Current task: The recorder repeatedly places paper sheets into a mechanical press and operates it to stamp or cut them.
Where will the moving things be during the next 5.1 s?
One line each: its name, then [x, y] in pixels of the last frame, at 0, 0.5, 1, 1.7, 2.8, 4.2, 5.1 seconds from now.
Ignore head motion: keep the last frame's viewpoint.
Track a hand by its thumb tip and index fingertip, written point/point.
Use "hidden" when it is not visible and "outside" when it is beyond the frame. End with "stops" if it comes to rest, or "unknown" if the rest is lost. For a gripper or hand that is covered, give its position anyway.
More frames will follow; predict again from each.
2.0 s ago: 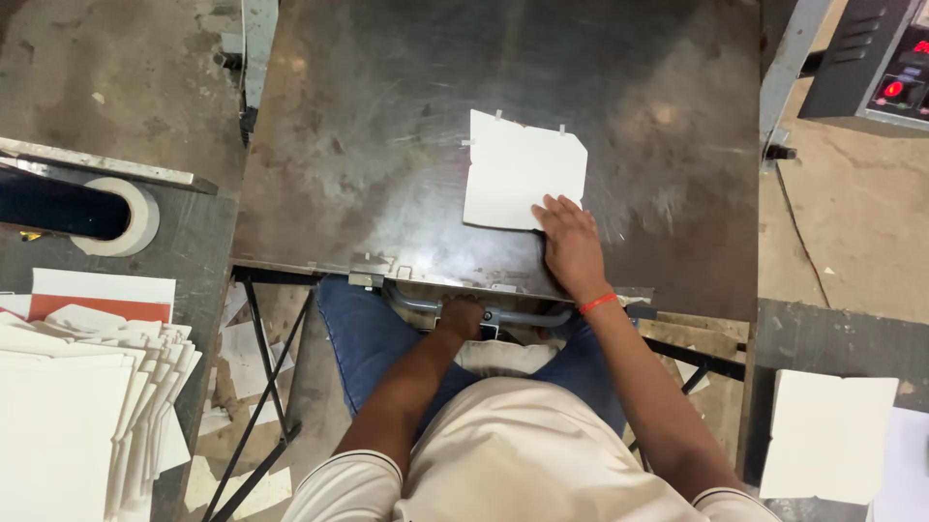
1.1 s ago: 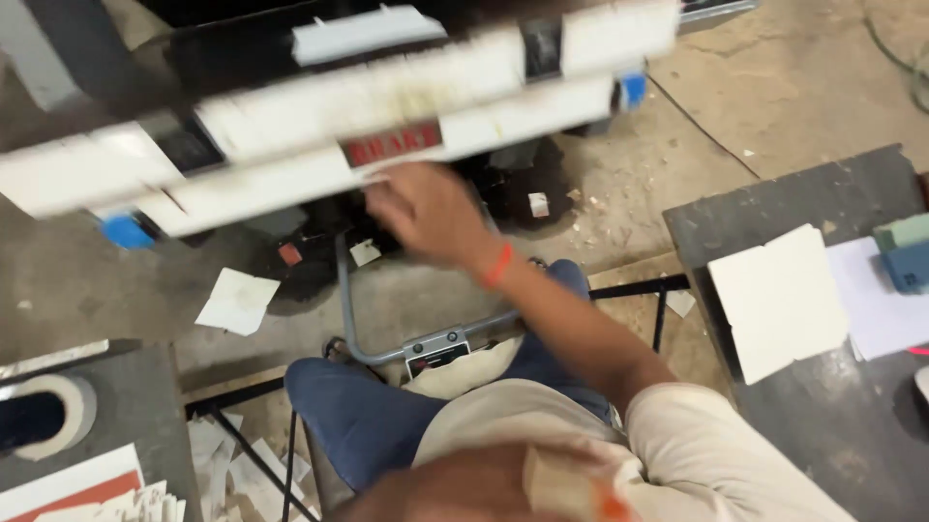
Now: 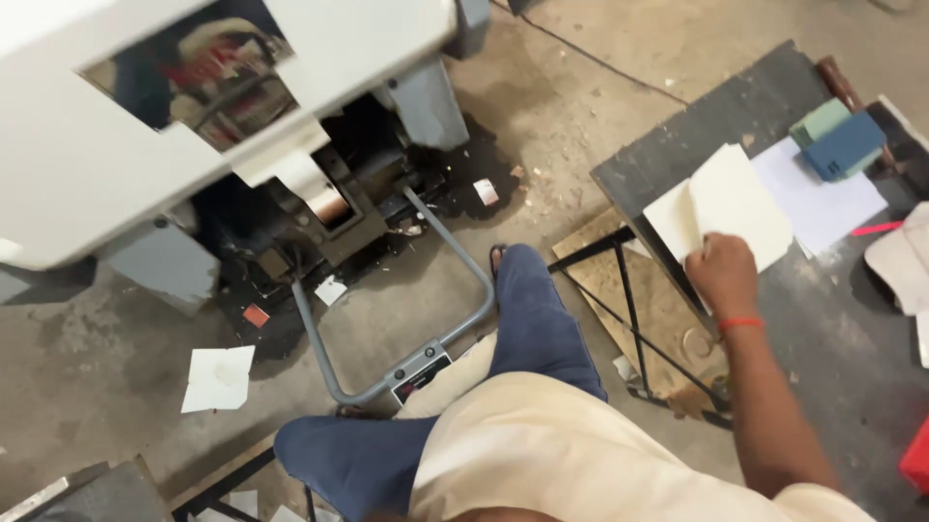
white paper sheet: [201, 88] [201, 88] [254, 429] outside outside hidden hidden
white paper sheet: [737, 212] [594, 142] [300, 247] hidden hidden outside outside
white paper sheet: hidden [603, 313] [603, 313] [603, 313] [708, 225] hidden hidden
white paper sheet: hidden hidden hidden hidden hidden [629, 268] [722, 213]
right hand: [701, 250]/[704, 255] [630, 211]/[614, 188] [362, 266]/[328, 262] [437, 172]/[442, 167] [740, 204]/[716, 189] [300, 156]/[303, 150] [705, 238]/[714, 236]

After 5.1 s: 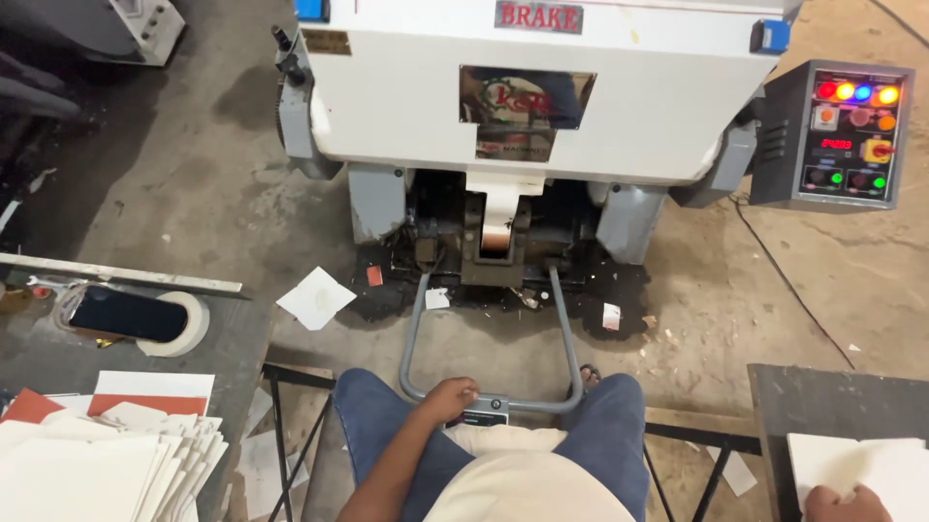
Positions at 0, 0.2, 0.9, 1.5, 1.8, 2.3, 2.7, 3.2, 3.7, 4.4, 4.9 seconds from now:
white paper sheet: hidden hidden [451, 337] outside [28, 506] [28, 506] [28, 506] [28, 506] [28, 506] hidden hidden
white paper sheet: [864, 476] [848, 467] [495, 260] [475, 109] hidden hidden hidden [493, 242] [264, 380] [30, 511] [30, 511]
white paper sheet: hidden hidden [801, 457] [801, 457] [801, 457] [845, 475] [861, 472] [628, 264] [478, 242] hidden hidden
white paper sheet: hidden hidden hidden hidden hidden hidden hidden [818, 481] [818, 481] [818, 481] [858, 470]
left hand: [472, 398]/[477, 396] [468, 390]/[482, 392] [440, 390]/[455, 352] outside [307, 462]/[303, 450] [459, 416]/[462, 397] [446, 422]/[436, 397] [528, 330]/[529, 312] [261, 430]/[274, 401] [368, 460]/[360, 439] [459, 409]/[459, 408]
right hand: [823, 486]/[834, 492] [831, 485]/[836, 472] [521, 305]/[499, 280] [517, 105]/[522, 95] [555, 274]/[560, 274] [769, 467]/[814, 489] [799, 490]/[821, 491] [642, 335]/[634, 301] [500, 272]/[491, 261] [648, 335]/[646, 320] [793, 462]/[819, 474]

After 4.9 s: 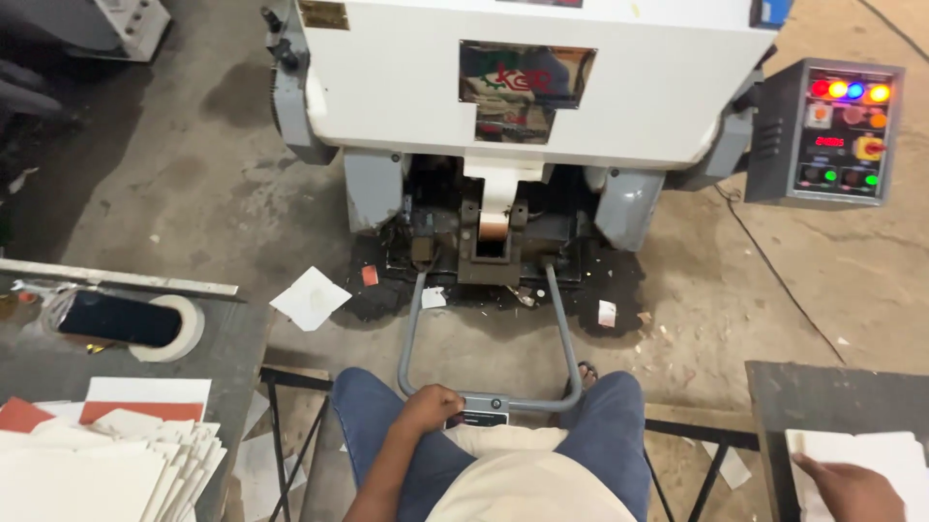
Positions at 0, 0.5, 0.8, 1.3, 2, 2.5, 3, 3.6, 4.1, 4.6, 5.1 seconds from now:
white paper sheet: hidden hidden [502, 222] [276, 348] [35, 500] [35, 500] [35, 500] [35, 500] hidden hidden hidden
white paper sheet: [862, 470] [894, 439] [601, 243] [500, 226] hidden hidden hidden [481, 328] outside [50, 494] [50, 494]
white paper sheet: hidden [812, 462] [812, 462] [812, 462] [812, 462] [849, 442] [885, 436] [506, 246] [492, 131] hidden hidden
white paper sheet: hidden hidden hidden hidden hidden hidden [827, 457] [827, 457] [827, 457] [827, 457] [855, 470]
left hand: [462, 406]/[462, 405] [495, 411]/[503, 410] [525, 282]/[541, 267] [271, 420]/[279, 376] [391, 441]/[385, 422] [459, 392]/[457, 377] [490, 381]/[498, 374] [456, 367]/[483, 331] outside [431, 427]/[432, 408] [460, 379]/[458, 374]
right hand: [797, 462]/[823, 474] [890, 433]/[882, 416] [618, 307]/[606, 275] [515, 267]/[505, 256] [606, 315]/[610, 309] [793, 448]/[815, 453] [854, 470]/[849, 437] [516, 291]/[495, 272] [501, 153]/[503, 133] [746, 356]/[756, 344] [809, 455]/[819, 463]

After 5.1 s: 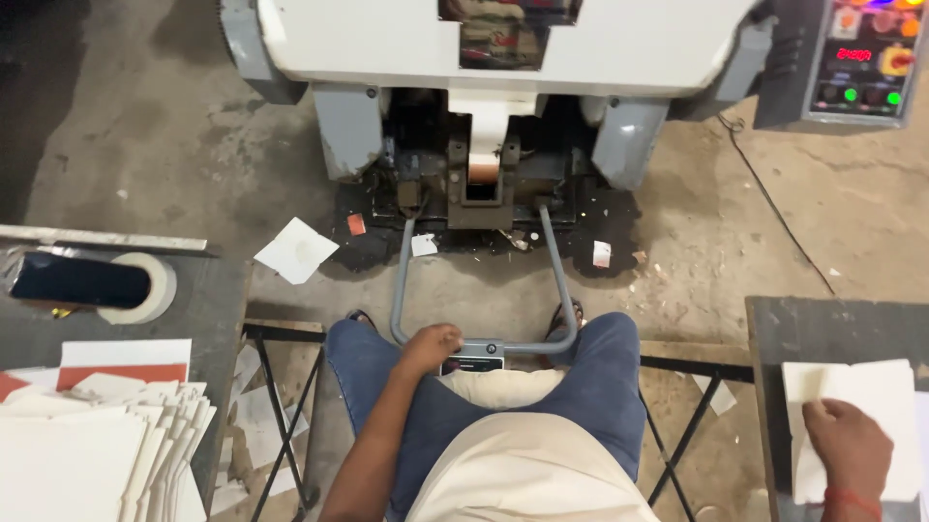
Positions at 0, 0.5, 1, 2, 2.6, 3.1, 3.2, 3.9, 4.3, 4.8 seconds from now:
white paper sheet: hidden hidden [462, 269] [10, 503] [10, 503] [10, 503] [10, 503] [10, 503] hidden hidden
white paper sheet: [852, 425] [899, 391] [510, 220] hidden hidden [526, 80] [526, 80] [185, 370] [3, 512] [3, 512]
white paper sheet: hidden [836, 422] [836, 422] [836, 422] [861, 413] [889, 324] [794, 253] [511, 176] hidden hidden
white paper sheet: hidden hidden hidden hidden hidden [832, 436] [832, 436] [832, 436] [832, 436] [858, 423]
left hand: [460, 342]/[458, 337] [458, 363]/[462, 357] [494, 323]/[498, 277] [422, 371]/[421, 356] [468, 347]/[468, 341] [512, 310]/[496, 313] [519, 264]/[501, 262] [198, 426]/[198, 392] [224, 431]/[197, 426] [477, 365]/[470, 361]
right hand: [804, 408]/[813, 415] [859, 438]/[857, 426] [530, 264]/[507, 241] [571, 329]/[571, 321] [810, 415]/[815, 410] [842, 381]/[845, 356] [763, 312]/[770, 288] [509, 212]/[501, 198] [507, 171]/[503, 170] [795, 383]/[816, 400]

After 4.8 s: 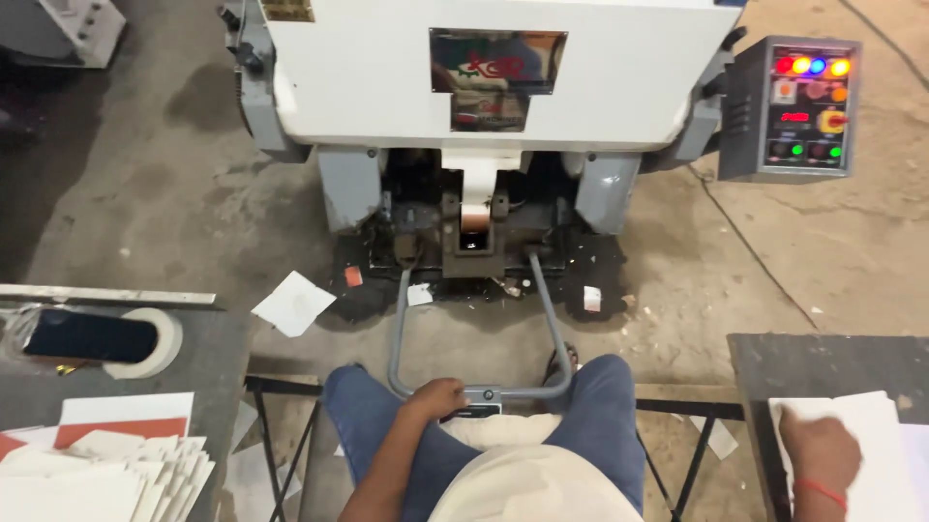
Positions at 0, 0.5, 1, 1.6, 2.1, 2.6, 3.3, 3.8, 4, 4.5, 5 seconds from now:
white paper sheet: hidden hidden [506, 201] [156, 419] [25, 518] [25, 518] [25, 518] [25, 518] [25, 518] hidden hidden
white paper sheet: [842, 449] [840, 437] [683, 230] [485, 205] hidden hidden hidden [470, 309] [342, 337] outside [47, 497]
white paper sheet: hidden hidden [797, 438] [797, 438] [797, 438] [840, 445] [891, 367] [498, 239] [492, 225] hidden hidden
white paper sheet: hidden hidden hidden hidden hidden hidden [807, 424] [807, 424] [807, 424] [807, 424] [843, 433]
left hand: [468, 401]/[460, 398] [463, 388]/[463, 383] [521, 269]/[529, 244] [170, 481]/[175, 449] [287, 428]/[272, 416] [464, 389]/[460, 386] [498, 348]/[486, 352] [474, 360]/[481, 318] [333, 395]/[345, 369] [182, 499]/[141, 510] [458, 388]/[457, 379]
right hand: [778, 410]/[800, 427] [786, 468]/[806, 472] [693, 307]/[689, 278] [506, 244]/[499, 225] [487, 274]/[492, 272] [763, 418]/[806, 447] [838, 430]/[846, 411] [525, 282]/[508, 267] [517, 266]/[500, 257] [516, 158]/[517, 148] [757, 375]/[775, 386]

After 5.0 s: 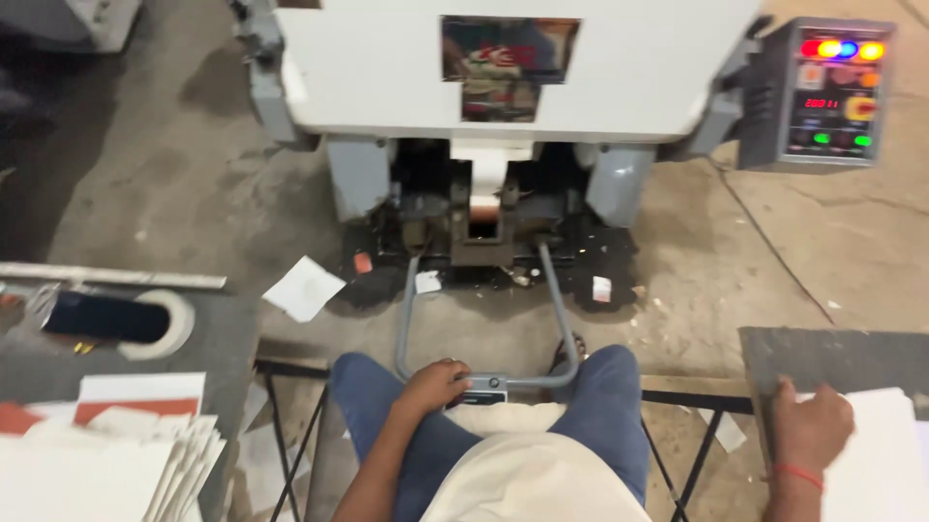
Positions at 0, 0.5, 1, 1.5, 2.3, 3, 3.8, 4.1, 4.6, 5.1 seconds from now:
white paper sheet: hidden hidden [516, 154] [429, 322] [42, 491] [42, 491] [42, 491] [42, 491] hidden hidden
white paper sheet: [864, 452] [883, 454] [786, 293] [505, 231] hidden hidden [497, 206] [363, 321] [57, 482] [57, 482]
white paper sheet: hidden hidden [828, 445] [828, 445] [828, 445] [861, 444] [561, 255] [483, 214] hidden hidden
left hand: [467, 385]/[466, 375] [431, 372]/[419, 369] [513, 323]/[531, 322] [402, 371]/[420, 349] [389, 391]/[376, 373] [427, 378]/[414, 366] [527, 283]/[524, 258] [340, 373]/[350, 349] [203, 465]/[160, 464] [492, 408]/[478, 399]
right hand: [774, 385]/[793, 397] [826, 456]/[841, 474] [777, 353]/[771, 328] [515, 267]/[501, 257] [542, 327]/[550, 328] [820, 457]/[806, 440] [588, 294]/[570, 266] [518, 249]/[499, 237] [527, 110]/[526, 106] [693, 337]/[695, 331]

